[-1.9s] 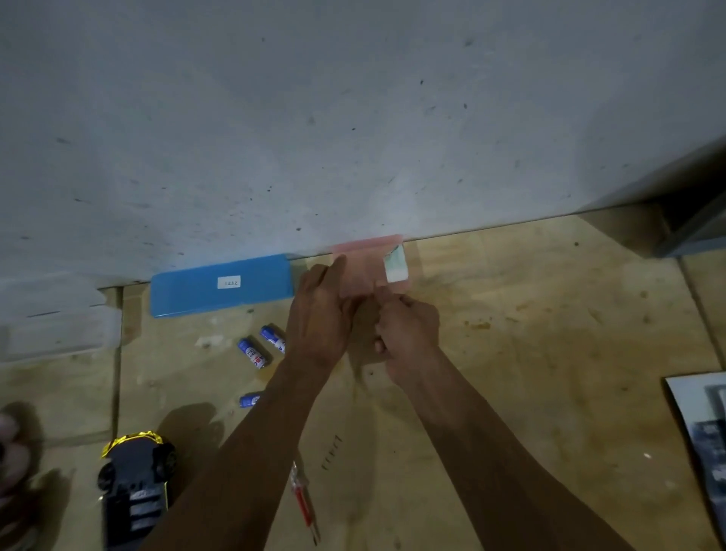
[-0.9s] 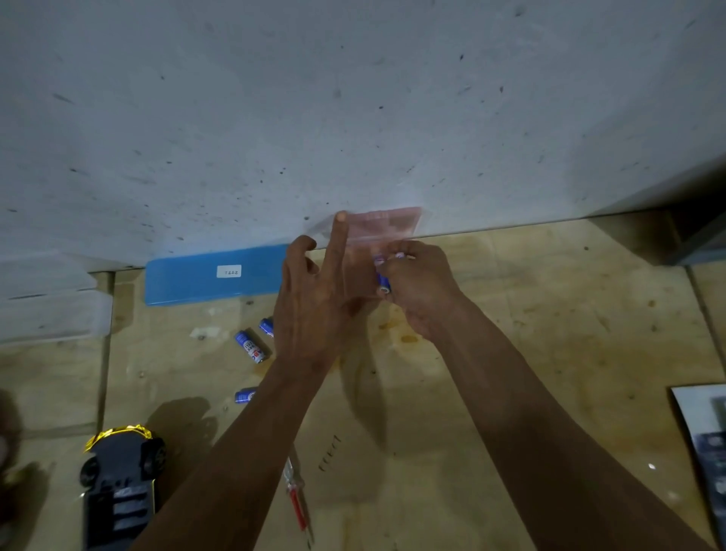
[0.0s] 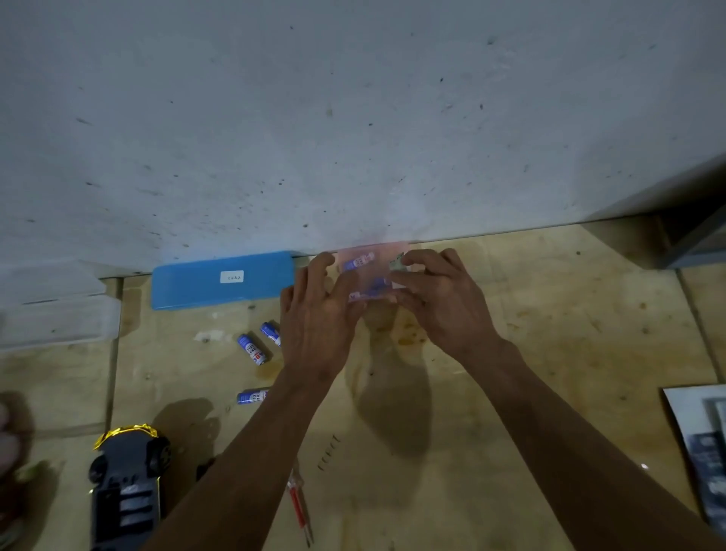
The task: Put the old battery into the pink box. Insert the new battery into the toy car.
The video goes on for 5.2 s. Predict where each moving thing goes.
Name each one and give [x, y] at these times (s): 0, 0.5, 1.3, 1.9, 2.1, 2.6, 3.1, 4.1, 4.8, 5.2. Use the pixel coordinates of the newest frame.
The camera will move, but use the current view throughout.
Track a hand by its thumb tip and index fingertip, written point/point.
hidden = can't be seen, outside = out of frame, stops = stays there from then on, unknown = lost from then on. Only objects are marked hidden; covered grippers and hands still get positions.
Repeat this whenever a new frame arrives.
blue AA battery: [252, 396] [252, 396] [246, 393] [241, 390] [240, 390] [235, 387] [161, 469] outside outside outside
blue AA battery: [252, 349] [252, 349] hidden hidden hidden hidden [244, 511] outside outside outside
blue AA battery: [271, 333] [271, 333] [271, 333] hidden hidden hidden [256, 449] outside outside outside
gold toy car with black underside: [127, 491] [127, 491] [116, 508] [131, 499] [134, 497] [129, 504] outside outside outside outside
left hand: [359, 300]/[348, 274] [351, 296]/[349, 280] [146, 502]/[99, 445] [176, 506]/[95, 443] [180, 501]/[95, 441] [177, 507]/[93, 440] outside/[58, 459] outside outside outside
right hand: [401, 291]/[398, 275] [405, 300]/[393, 274] [212, 391]/[236, 333] [218, 385]/[242, 361] [219, 379]/[255, 369] [231, 333]/[241, 369] [180, 469]/[179, 434] outside outside outside

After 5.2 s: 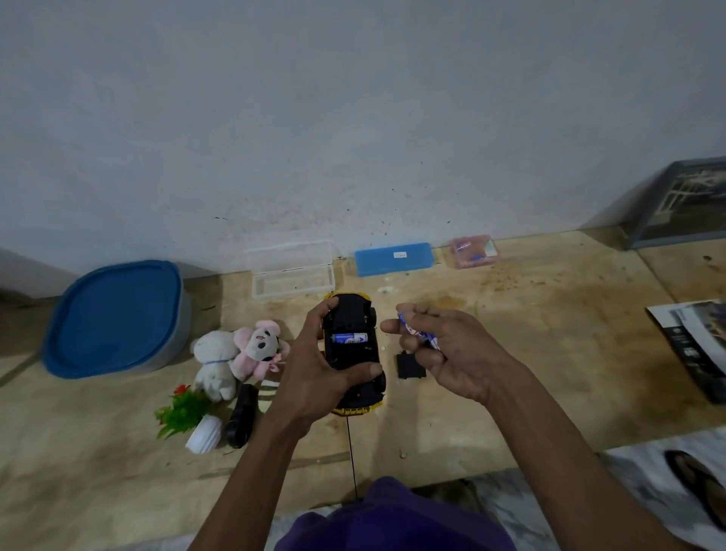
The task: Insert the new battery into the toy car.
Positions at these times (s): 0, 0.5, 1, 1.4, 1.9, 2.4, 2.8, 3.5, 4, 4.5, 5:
blue AA battery: [349, 337] [355, 331] hidden hidden hidden [345, 337] [357, 332] [357, 331] [354, 331] [347, 340] [380, 335]
blue AA battery: [408, 325] [394, 316] [346, 313] [343, 326] [350, 323] [346, 347] [359, 342] [357, 342] [353, 343] [358, 349] [391, 344]
blue AA battery: [430, 339] [417, 311] [373, 302] [386, 307] [401, 313] [415, 319] [389, 311] [358, 353] [355, 355] [359, 360] [391, 352]
gold toy car with black underside: [353, 352] [357, 345] [358, 338] [357, 335] [366, 341] [350, 354] [361, 349] [361, 348] [358, 347] [351, 354] [384, 348]
left hand: [379, 372]/[348, 302] [383, 365]/[353, 292] [375, 364]/[352, 288] [375, 365]/[349, 283] [383, 372]/[359, 291] [372, 380]/[338, 303] [380, 379]/[348, 297] [384, 382]/[343, 297] [384, 385]/[346, 298] [353, 348]/[333, 311] [384, 339]/[366, 312]
right hand: [404, 319]/[395, 317] [372, 318]/[388, 317] [339, 325]/[342, 296] [343, 327]/[332, 315] [349, 332]/[351, 328] [409, 317]/[402, 302] [394, 318]/[392, 306] [372, 340]/[379, 336] [362, 344]/[389, 337] [425, 330]/[431, 340] [407, 369]/[411, 351]

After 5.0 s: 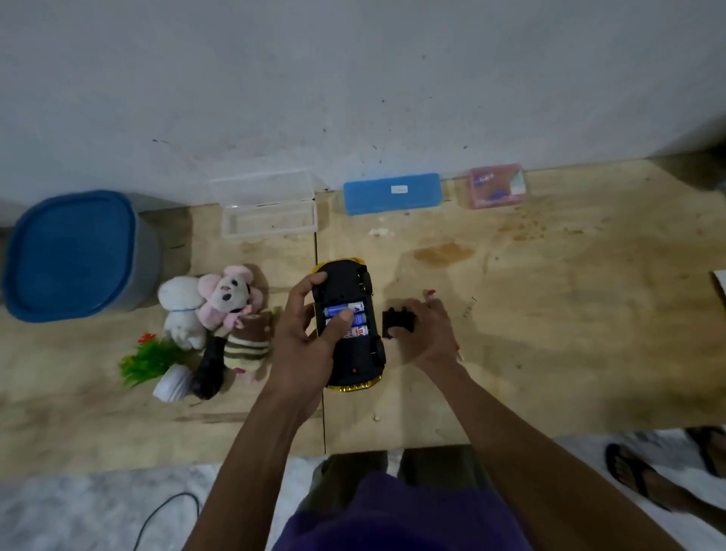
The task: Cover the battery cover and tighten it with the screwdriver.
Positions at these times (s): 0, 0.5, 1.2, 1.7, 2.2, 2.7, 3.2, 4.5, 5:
blue AA battery: [344, 309] [360, 308] [269, 352] hidden hidden hidden hidden hidden hidden
blue AA battery: [356, 320] [373, 317] [271, 368] hidden hidden hidden hidden hidden hidden
blue AA battery: [354, 332] [372, 329] [296, 380] [282, 404] hidden hidden hidden hidden hidden
gold toy car with black underside: [347, 325] [364, 322] [298, 369] [290, 383] [300, 378] [309, 360] [360, 316] [295, 360] [281, 387]
black battery cover: [397, 322] [397, 321] [299, 345] [296, 364] [304, 362] [311, 344] [361, 307] [297, 345] [284, 370]
red and clear screwdriver: [432, 298] [432, 298] [432, 298] [432, 298] [432, 298] [432, 298] [432, 298] [322, 308] [307, 358]
left hand: [348, 314]/[329, 279] [367, 315]/[344, 277] [330, 419]/[280, 305] [326, 442]/[274, 312] [335, 439]/[287, 301] [338, 408]/[299, 290] [377, 331]/[345, 263] [319, 381]/[263, 279] [311, 411]/[252, 302]
right hand: [392, 329]/[399, 308] [402, 311]/[402, 309] [300, 327]/[308, 317] [297, 344]/[305, 334] [304, 339]/[311, 326] [325, 337]/[332, 310] [439, 267]/[434, 259] [335, 277]/[413, 181] [328, 312]/[419, 224]

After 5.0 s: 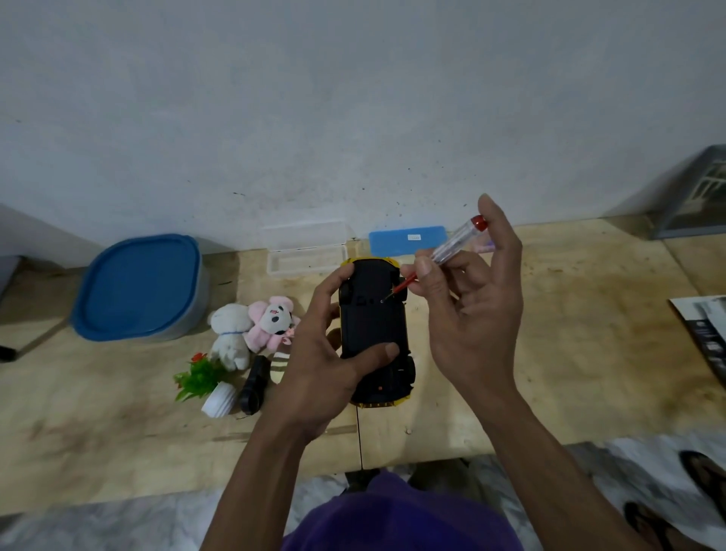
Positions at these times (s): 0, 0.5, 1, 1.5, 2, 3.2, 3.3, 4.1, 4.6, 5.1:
gold toy car with black underside: [375, 332] [374, 335] [376, 333] [376, 330] [376, 328] [376, 327] [377, 329] [399, 324] [388, 328] [383, 334]
black battery cover: [372, 325] [371, 328] [374, 326] [374, 324] [374, 322] [373, 319] [375, 323] [399, 314] [395, 321] hidden
red and clear screwdriver: [436, 257] [419, 260] [409, 255] [406, 248] [396, 246] [403, 245] [401, 247] [449, 236] [502, 253] [503, 263]
left hand: [395, 353]/[359, 269] [393, 356]/[355, 272] [396, 353]/[359, 270] [397, 350]/[359, 266] [397, 349]/[360, 266] [395, 347]/[359, 264] [397, 349]/[361, 268] [410, 328]/[381, 265] [388, 310]/[371, 279] [401, 325]/[369, 304]
right hand: [426, 256]/[481, 200] [407, 265]/[444, 199] [402, 255]/[423, 191] [395, 243]/[416, 187] [394, 241]/[405, 182] [395, 235]/[410, 191] [395, 240]/[405, 194] [451, 215]/[459, 183] [502, 234]/[515, 215] [499, 248]/[505, 230]

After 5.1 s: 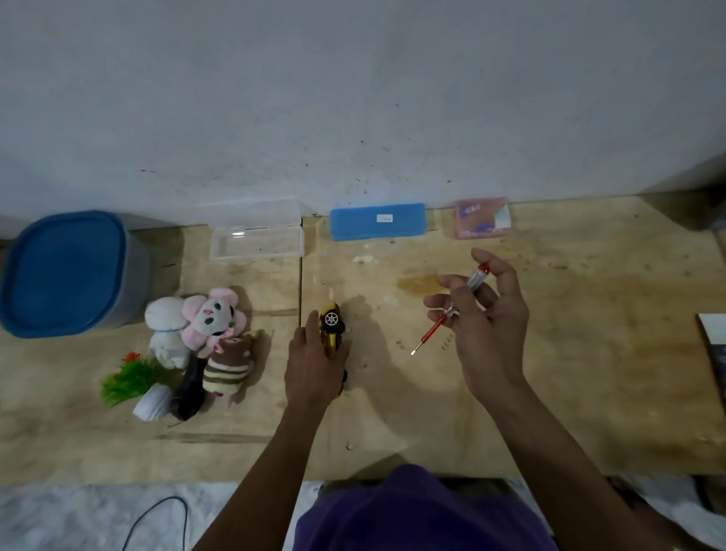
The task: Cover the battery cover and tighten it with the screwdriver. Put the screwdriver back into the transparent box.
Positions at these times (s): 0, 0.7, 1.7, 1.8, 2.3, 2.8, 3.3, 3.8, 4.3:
gold toy car with black underside: [334, 339] [342, 339] [329, 358] [322, 363] stops
red and clear screwdriver: [451, 308] [456, 299] [356, 296] [326, 287] [233, 235] [241, 245] [247, 239] hidden hidden
left hand: [347, 338]/[314, 309] [365, 335]/[338, 312] [321, 319]/[286, 295] [286, 303]/[258, 283] [225, 255]/[207, 242] [223, 254]/[214, 246] [228, 254]/[206, 238] [231, 254]/[224, 239] [233, 241]/[228, 234]
right hand: [455, 279]/[468, 253] [457, 272]/[466, 246] [348, 273]/[357, 266] [316, 275]/[322, 267] [244, 246]/[240, 238] [259, 254]/[254, 252] [264, 220]/[265, 205] [277, 243]/[277, 231] [268, 237]/[280, 234]

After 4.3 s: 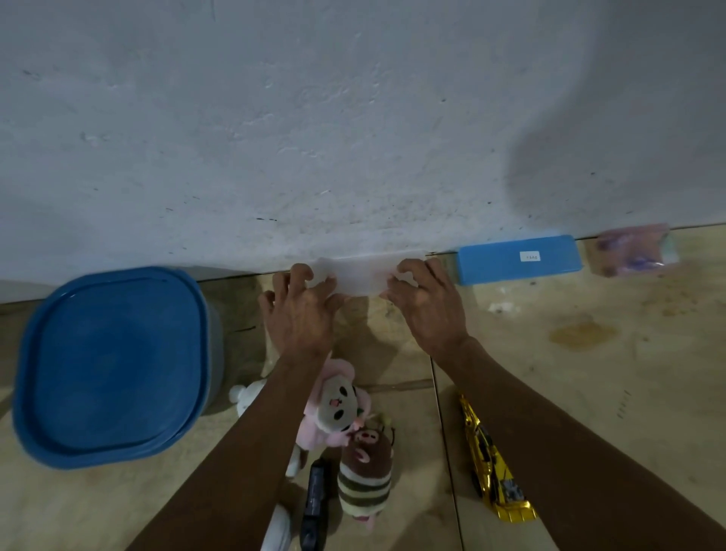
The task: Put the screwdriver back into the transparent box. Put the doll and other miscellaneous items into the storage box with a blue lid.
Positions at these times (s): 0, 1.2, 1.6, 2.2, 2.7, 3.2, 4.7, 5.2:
blue storage box lid: [111, 366] [111, 366] [111, 366] [113, 367] [115, 364] [112, 364] outside outside
left hand: [340, 295]/[328, 285] outside [35, 482]/[13, 449] [64, 399]/[42, 385] [71, 389]/[34, 374] [77, 391]/[47, 379] outside outside
right hand: [391, 289]/[399, 282] outside/[265, 545] [167, 442]/[172, 409] [183, 367]/[207, 355] [175, 367]/[210, 354] [163, 361]/[206, 351] outside outside/[201, 517]

